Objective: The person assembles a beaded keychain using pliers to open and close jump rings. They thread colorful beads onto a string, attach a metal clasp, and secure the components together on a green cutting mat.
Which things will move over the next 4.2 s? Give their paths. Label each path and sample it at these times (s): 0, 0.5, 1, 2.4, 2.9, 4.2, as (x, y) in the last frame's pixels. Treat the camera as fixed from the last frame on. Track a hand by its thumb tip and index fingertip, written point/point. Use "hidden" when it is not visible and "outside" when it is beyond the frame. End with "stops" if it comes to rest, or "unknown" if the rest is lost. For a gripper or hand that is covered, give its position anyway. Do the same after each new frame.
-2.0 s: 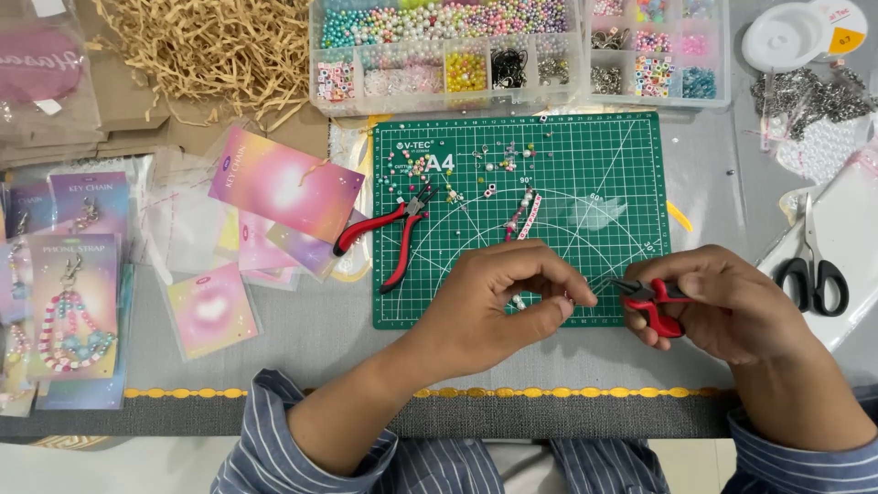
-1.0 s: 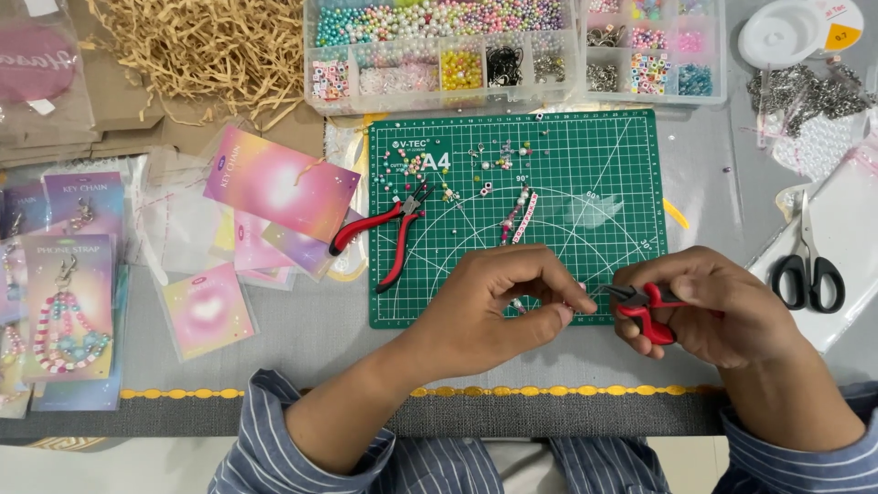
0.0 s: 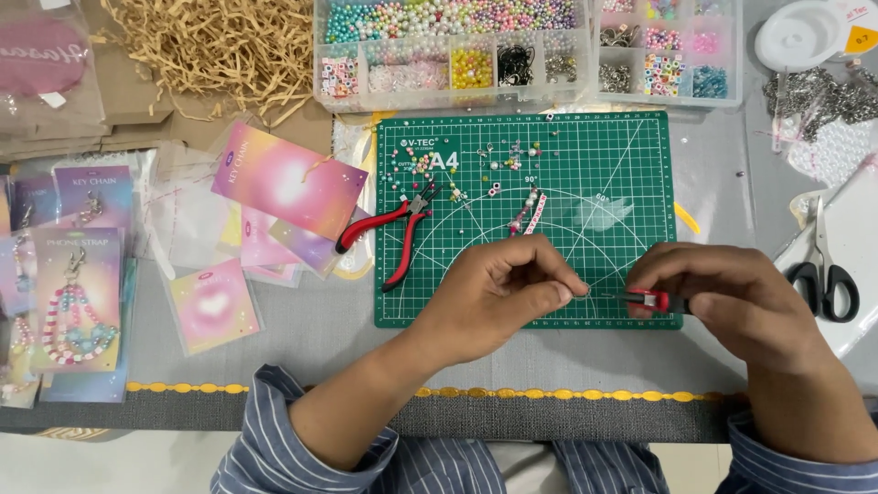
red-handled round-nose pliers: (663, 301) (657, 305) (654, 300) (706, 290) (711, 298) (694, 313)
pink beaded strand on clear string: hidden hidden (530, 287) (535, 306) (537, 308) (546, 308)
left hand: (567, 291)/(581, 290) (567, 279)/(579, 283) (566, 279)/(574, 278) (578, 316)/(585, 313) (577, 316)/(589, 316) (590, 317)/(610, 306)
right hand: (691, 299)/(635, 291) (659, 317)/(661, 270) (654, 310)/(658, 266) (737, 292)/(682, 267) (747, 306)/(688, 275) (729, 314)/(664, 286)

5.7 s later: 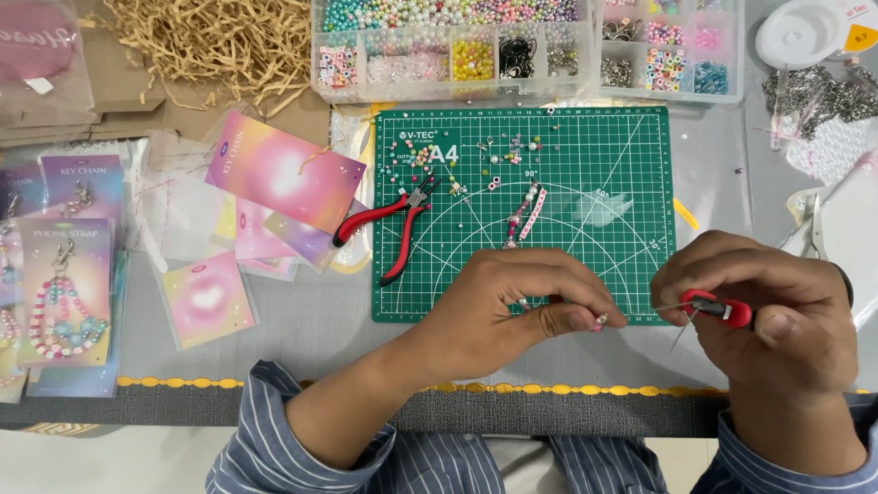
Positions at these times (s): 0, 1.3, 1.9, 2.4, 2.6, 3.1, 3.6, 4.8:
red-handled round-nose pliers: (718, 310) (721, 297) (712, 297) (709, 308) (703, 307) (713, 334) (744, 345) (740, 319)
pink beaded strand on clear string: (551, 307) (555, 311) (552, 303) (549, 300) (546, 291) (536, 297) (552, 314) (570, 318)
left hand: (600, 324)/(618, 325) (601, 342)/(616, 325) (599, 322)/(619, 296) (592, 317)/(604, 305) (591, 313)/(597, 300) (590, 326)/(592, 311) (587, 337)/(595, 317) (588, 329)/(556, 305)
right hand: (759, 314)/(681, 287) (760, 305)/(687, 278) (751, 303)/(679, 280) (752, 311)/(678, 288) (744, 311)/(673, 288) (752, 332)/(678, 313) (775, 337)/(697, 321) (777, 318)/(703, 296)

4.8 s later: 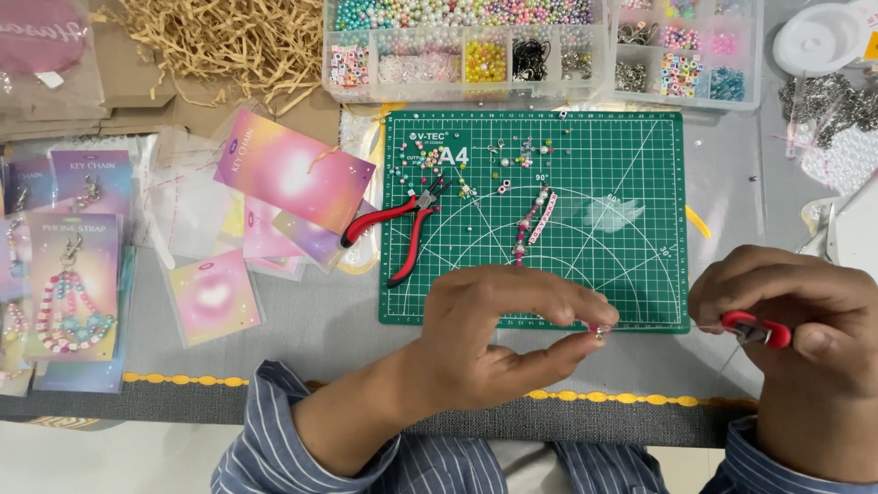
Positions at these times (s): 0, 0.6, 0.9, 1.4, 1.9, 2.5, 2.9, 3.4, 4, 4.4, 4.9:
red-handled round-nose pliers: (756, 331) (699, 331) (727, 329) (693, 331) (681, 325) (672, 318) (671, 314) (677, 318) (673, 317) (666, 320) (662, 323)
pink beaded strand on clear string: (583, 327) (585, 337) (587, 338) hidden hidden hidden (568, 293) (553, 298) (550, 296) (547, 286) (541, 298)
left hand: (604, 339)/(573, 315) (605, 343)/(579, 335) (605, 342)/(581, 336) (600, 304)/(587, 306) (594, 298)/(588, 285) (588, 283)/(588, 278) (589, 289)/(585, 274) (590, 306)/(577, 263) (585, 295)/(578, 279) (581, 307)/(567, 263) (579, 318)/(566, 256)
right hand: (796, 331)/(718, 306) (709, 332)/(674, 315) (749, 332)/(698, 299) (697, 351)/(717, 301) (682, 362)/(697, 305) (675, 349)/(690, 300) (677, 334)/(688, 289) (684, 331)/(681, 289) (682, 316)/(658, 295) (677, 320)/(648, 303) (672, 322)/(642, 304)

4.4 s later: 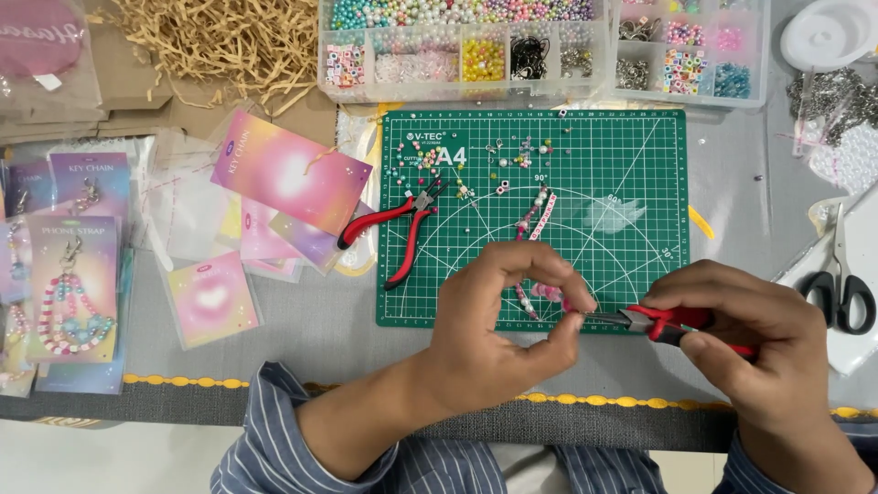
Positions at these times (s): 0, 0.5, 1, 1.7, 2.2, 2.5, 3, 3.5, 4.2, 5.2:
red-handled round-nose pliers: (668, 325) (664, 329) (660, 324) (704, 324) (690, 333) (681, 338) (680, 339) (692, 337) (692, 345) (694, 351)
pink beaded strand on clear string: (545, 292) (538, 304) (540, 316) (549, 328) (549, 340) (552, 339) (552, 345) (561, 356) (573, 336) (568, 329)
left hand: (580, 314)/(565, 270) (577, 326)/(564, 262) (574, 323)/(566, 259) (566, 298)/(569, 251) (576, 314)/(578, 260) (574, 307)/(572, 263) (579, 312)/(574, 268) (593, 326)/(599, 284) (596, 341)/(610, 286) (591, 337)/(603, 294)
right hand: (679, 326)/(649, 308) (674, 328)/(644, 308) (678, 324)/(633, 309) (712, 335)/(711, 283) (685, 356)/(712, 307) (674, 367)/(704, 323) (673, 365)/(703, 325) (704, 354)/(698, 297) (704, 349)/(690, 305) (710, 364)/(690, 314)

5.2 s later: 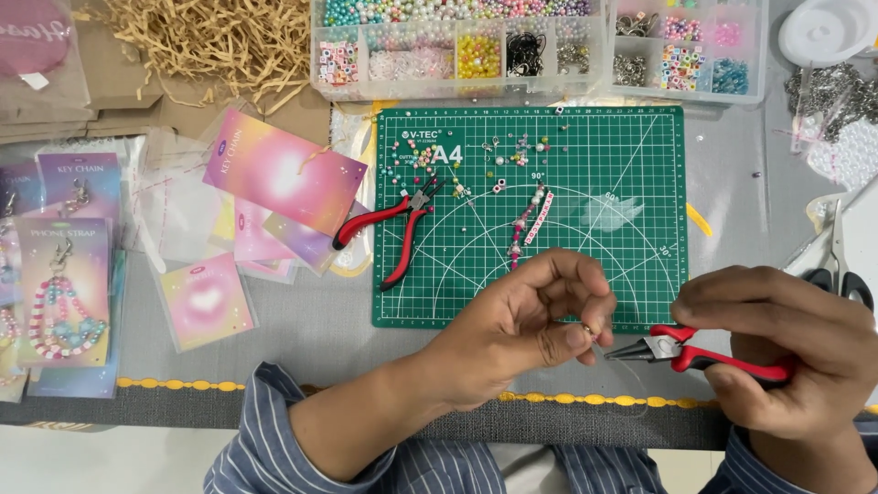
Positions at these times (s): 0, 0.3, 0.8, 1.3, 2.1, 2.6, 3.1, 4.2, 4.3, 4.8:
red-handled round-nose pliers: (693, 351) (690, 342) (704, 335) (704, 330) (696, 338) (698, 335) (699, 340) (702, 342) (704, 340) (709, 345)
left hand: (590, 339)/(601, 295) (594, 342)/(597, 296) (590, 336)/(589, 311) (599, 354)/(591, 314) (601, 348)/(590, 333) (603, 357)/(599, 345) (602, 357)/(586, 338) (605, 365)/(589, 350) (605, 367)/(588, 351) (602, 357)/(585, 344)
right hand: (710, 364)/(689, 313) (705, 348)/(688, 303) (719, 344)/(698, 296) (717, 337)/(699, 293) (706, 342)/(690, 303) (709, 342)/(696, 300) (711, 347)/(693, 304) (714, 345)/(695, 304) (718, 348)/(700, 305) (726, 353)/(704, 306)

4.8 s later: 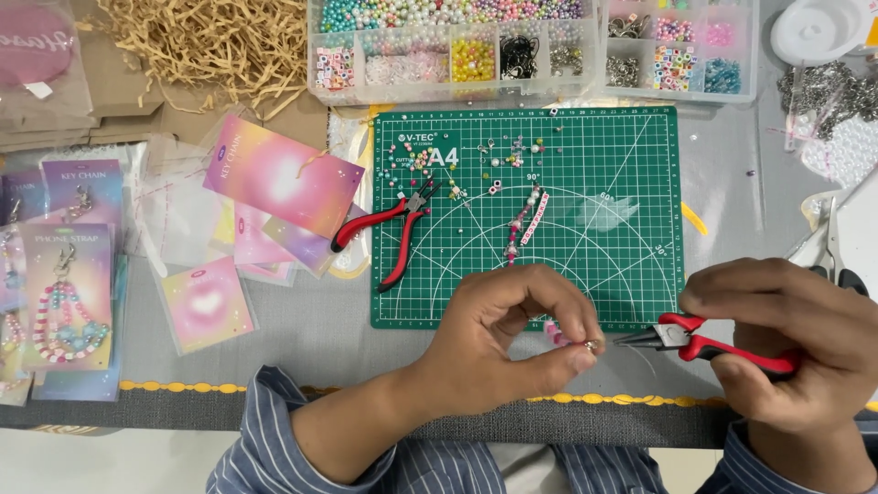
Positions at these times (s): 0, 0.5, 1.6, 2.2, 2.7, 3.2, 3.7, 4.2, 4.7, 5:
red-handled round-nose pliers: (702, 342) (695, 342) (692, 343) (695, 345) (695, 346) (681, 335) (680, 249) (629, 220) (623, 214) (633, 223)
pink beaded strand on clear string: (556, 333) (570, 344) (557, 340) (547, 338) (540, 328) (528, 326) (520, 328) (523, 326) (537, 338) (547, 329)
left hand: (593, 353)/(576, 341) (592, 357)/(577, 340) (595, 358)/(584, 345) (591, 354)/(576, 341) (588, 348)/(569, 331) (578, 332)/(557, 322) (559, 300)/(519, 277) (546, 289)/(513, 258) (563, 315)/(518, 284) (559, 312)/(519, 279)
right hand: (718, 349)/(697, 303) (710, 349)/(693, 305) (707, 349)/(691, 305) (709, 353)/(693, 308) (710, 354)/(690, 306) (688, 340)/(674, 301) (683, 252)/(687, 232) (622, 236)/(636, 197) (609, 236)/(628, 197) (637, 232)/(665, 184)

